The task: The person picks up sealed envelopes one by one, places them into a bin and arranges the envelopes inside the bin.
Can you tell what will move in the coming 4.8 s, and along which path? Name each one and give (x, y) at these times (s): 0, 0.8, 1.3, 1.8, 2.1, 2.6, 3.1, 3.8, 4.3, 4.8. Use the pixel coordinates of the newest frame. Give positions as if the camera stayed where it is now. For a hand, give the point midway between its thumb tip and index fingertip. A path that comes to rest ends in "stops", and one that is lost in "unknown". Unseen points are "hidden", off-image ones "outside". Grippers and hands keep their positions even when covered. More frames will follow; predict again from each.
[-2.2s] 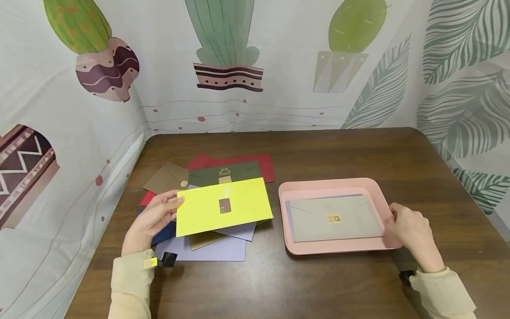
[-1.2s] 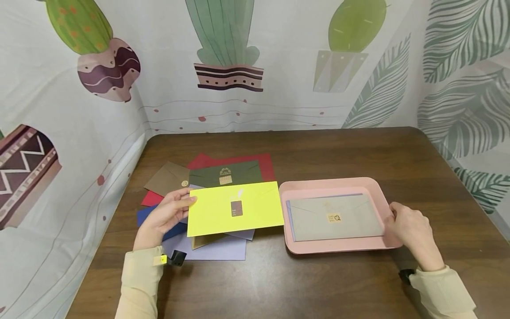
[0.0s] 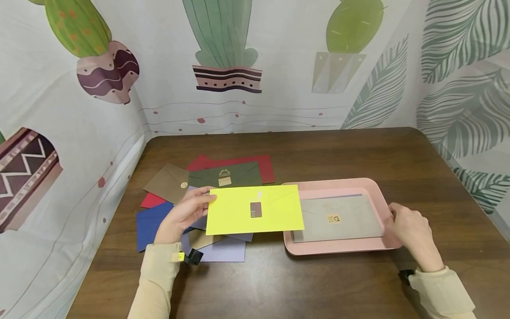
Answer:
yellow envelope: (255, 209) (270, 210) (276, 210) (287, 211) (295, 213) (301, 212) (308, 211) (315, 212) (320, 213) (326, 213)
left hand: (214, 194) (226, 194) (233, 193) (245, 193) (251, 195) (255, 195) (262, 194) (272, 193) (278, 194) (286, 194)

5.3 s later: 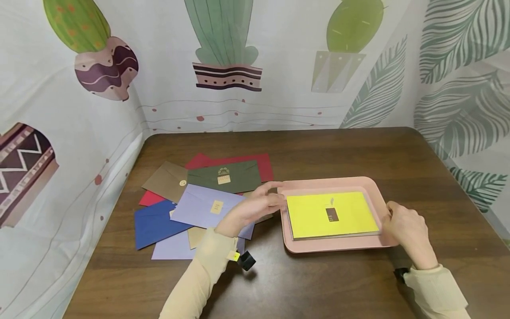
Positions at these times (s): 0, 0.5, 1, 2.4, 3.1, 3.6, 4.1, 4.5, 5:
lavender envelope: (215, 211) (215, 211) (215, 211) (216, 209) (208, 212) (205, 213) (203, 218) stops
left hand: (277, 192) (246, 189) (208, 190) (192, 190) (177, 200) (173, 201) stops

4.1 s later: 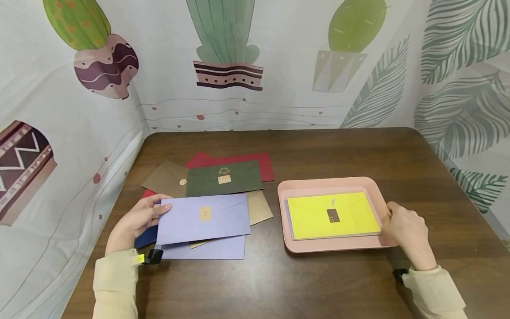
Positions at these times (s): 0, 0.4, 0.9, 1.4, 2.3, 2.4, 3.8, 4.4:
lavender envelope: (205, 219) (205, 220) (207, 218) (214, 218) (223, 216) (224, 215) (245, 213) (260, 210)
left hand: (170, 204) (168, 204) (170, 203) (174, 203) (183, 200) (184, 200) (206, 197) (218, 194)

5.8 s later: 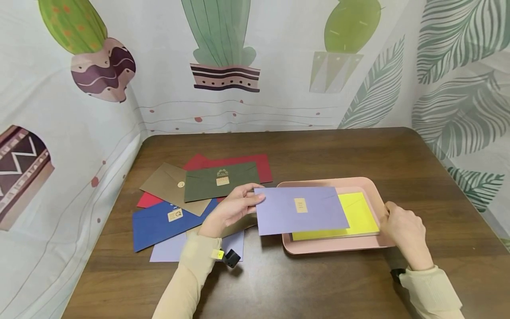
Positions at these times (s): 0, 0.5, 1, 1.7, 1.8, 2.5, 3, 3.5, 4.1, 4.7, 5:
lavender envelope: (301, 210) (316, 213) (324, 214) (331, 214) stops
left hand: (260, 194) (274, 194) (284, 197) (286, 195) (285, 194) (267, 191) (219, 185) (197, 181) (193, 181) (193, 179) (191, 184)

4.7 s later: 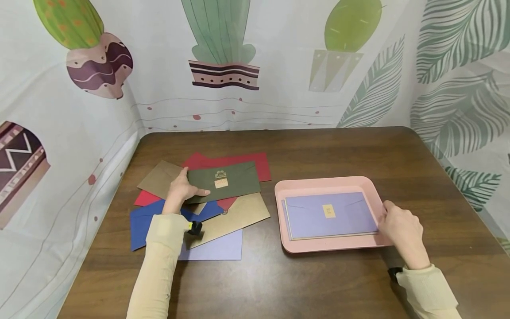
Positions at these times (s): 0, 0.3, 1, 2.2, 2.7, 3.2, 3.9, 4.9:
dark green envelope: (222, 183) (219, 184) (215, 186) (214, 186) (214, 189) (217, 194) (225, 199) (236, 201)
left hand: (191, 178) (189, 182) (179, 182) (172, 182) (171, 184) (173, 187) (182, 188) (192, 189)

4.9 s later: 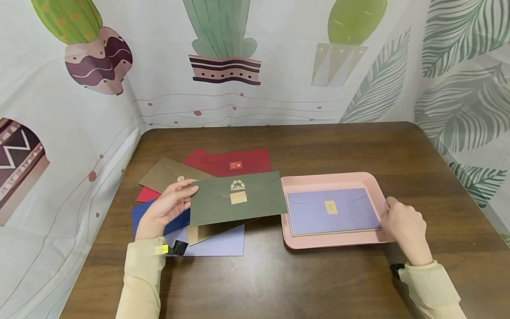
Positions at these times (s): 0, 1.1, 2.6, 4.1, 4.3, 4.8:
dark green envelope: (238, 198) (251, 200) (265, 203) (277, 203) (279, 204) (285, 205)
left hand: (194, 186) (207, 186) (221, 186) (233, 186) (235, 187) (241, 187)

